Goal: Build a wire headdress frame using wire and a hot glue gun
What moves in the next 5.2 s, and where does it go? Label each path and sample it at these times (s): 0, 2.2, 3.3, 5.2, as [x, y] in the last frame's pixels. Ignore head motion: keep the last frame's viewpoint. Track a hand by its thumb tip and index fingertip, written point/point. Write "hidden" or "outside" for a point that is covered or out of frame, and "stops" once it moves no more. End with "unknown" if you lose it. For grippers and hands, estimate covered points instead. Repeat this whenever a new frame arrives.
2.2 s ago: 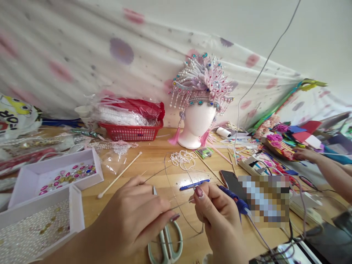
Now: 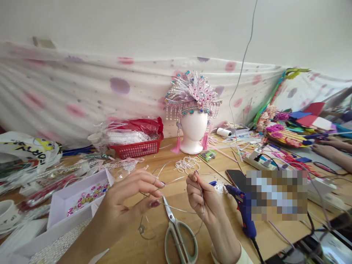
thin silver wire frame: [172, 198] [177, 198] [189, 188] [175, 189]
left hand: [158, 199]/[161, 199] [136, 188]/[134, 198] [178, 185]/[176, 172] [169, 166]/[157, 152]
right hand: [197, 175]/[199, 181] [214, 172]/[204, 191] [183, 194]/[175, 200] [179, 224]/[179, 219]

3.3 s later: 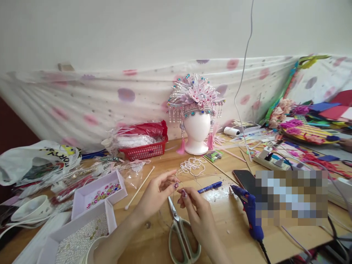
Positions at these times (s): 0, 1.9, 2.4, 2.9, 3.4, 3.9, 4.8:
thin silver wire frame: [190, 187] [174, 187] [169, 184] [168, 185] [170, 177] [173, 185] [180, 189]
left hand: [178, 184]/[178, 172] [165, 165]/[158, 153] [157, 159]/[151, 155] [158, 158]/[152, 157] [160, 160]/[150, 156] [152, 159]/[156, 150] [153, 156]/[156, 156]
right hand: [184, 193]/[177, 198] [178, 219]/[180, 216] [177, 216]/[175, 209] [182, 213]/[174, 207] [180, 208]/[178, 204] [196, 217]/[193, 212] [212, 208]/[208, 192]

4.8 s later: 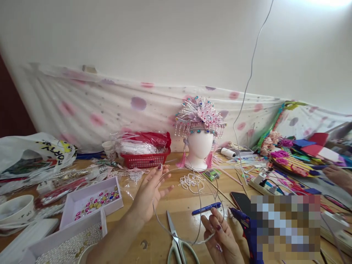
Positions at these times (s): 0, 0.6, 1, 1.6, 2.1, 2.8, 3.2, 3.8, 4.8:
thin silver wire frame: [187, 205] [188, 201] [180, 215] [180, 224] [185, 215] [190, 220] [190, 221] [189, 220] [184, 206]
left hand: [164, 167]/[166, 167] [165, 168]/[167, 169] [166, 166]/[170, 169] [173, 178]/[179, 184] [158, 161]/[164, 165] [162, 167]/[165, 170] [168, 169]/[174, 175] [169, 172]/[175, 176] [157, 166]/[156, 161]
right hand: [217, 229]/[212, 212] [215, 226]/[209, 208] [215, 234]/[204, 214] [218, 238]/[206, 217] [222, 235]/[211, 215] [229, 255]/[222, 236] [229, 253]/[221, 234] [227, 255]/[220, 233] [209, 224]/[206, 207]

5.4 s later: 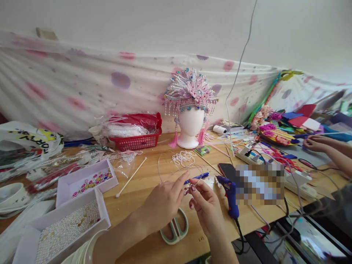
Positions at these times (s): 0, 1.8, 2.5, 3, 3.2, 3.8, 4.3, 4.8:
thin silver wire frame: [179, 172] [173, 188] [169, 190] [171, 186] [168, 177] [168, 164] [166, 163] [166, 160]
left hand: [185, 190]/[191, 172] [181, 222]/[196, 199] [189, 221]/[196, 212] [179, 216]/[195, 202] [172, 210]/[188, 183] [173, 173]/[180, 159] [170, 175]/[178, 160] [169, 173]/[175, 158]
right hand: [190, 187]/[190, 181] [211, 208]/[213, 226] [187, 173]/[182, 171] [202, 179]/[198, 177] [206, 194]/[202, 191] [190, 197]/[183, 179] [207, 204]/[205, 213] [257, 208]/[250, 215]

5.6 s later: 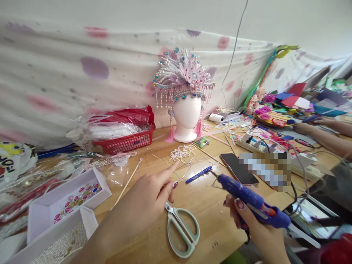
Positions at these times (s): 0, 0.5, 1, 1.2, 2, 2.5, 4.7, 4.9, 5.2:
thin silver wire frame: [166, 166] [166, 169] [166, 170] [166, 170] [166, 170] [166, 169] [167, 175] [167, 173] [166, 170]
blue hot glue gun: [250, 202] [229, 212] [228, 214] [227, 214] [229, 213] [223, 211] [230, 191] stops
left hand: [174, 181]/[178, 161] [176, 184]/[179, 163] [175, 185]/[181, 162] [176, 186]/[181, 163] [176, 186]/[183, 164] [177, 184]/[180, 163] [180, 192]/[187, 169] [179, 189]/[185, 165] [175, 188]/[178, 165]
right hand: [231, 195]/[228, 201] [221, 214]/[216, 224] [219, 216]/[214, 224] [218, 215]/[214, 224] [214, 213]/[219, 225] [207, 210]/[209, 216] unknown

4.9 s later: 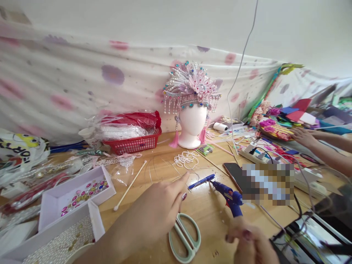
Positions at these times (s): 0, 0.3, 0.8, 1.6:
thin silver wire frame: [173, 176] [172, 173] [172, 173] [162, 165]
left hand: [184, 191]/[191, 170] [181, 190]/[184, 169] [182, 188]/[181, 169] [173, 175]/[172, 159]
right hand: [231, 226]/[226, 242] [206, 222]/[212, 247] [205, 223]/[214, 249] [209, 223]/[213, 242]

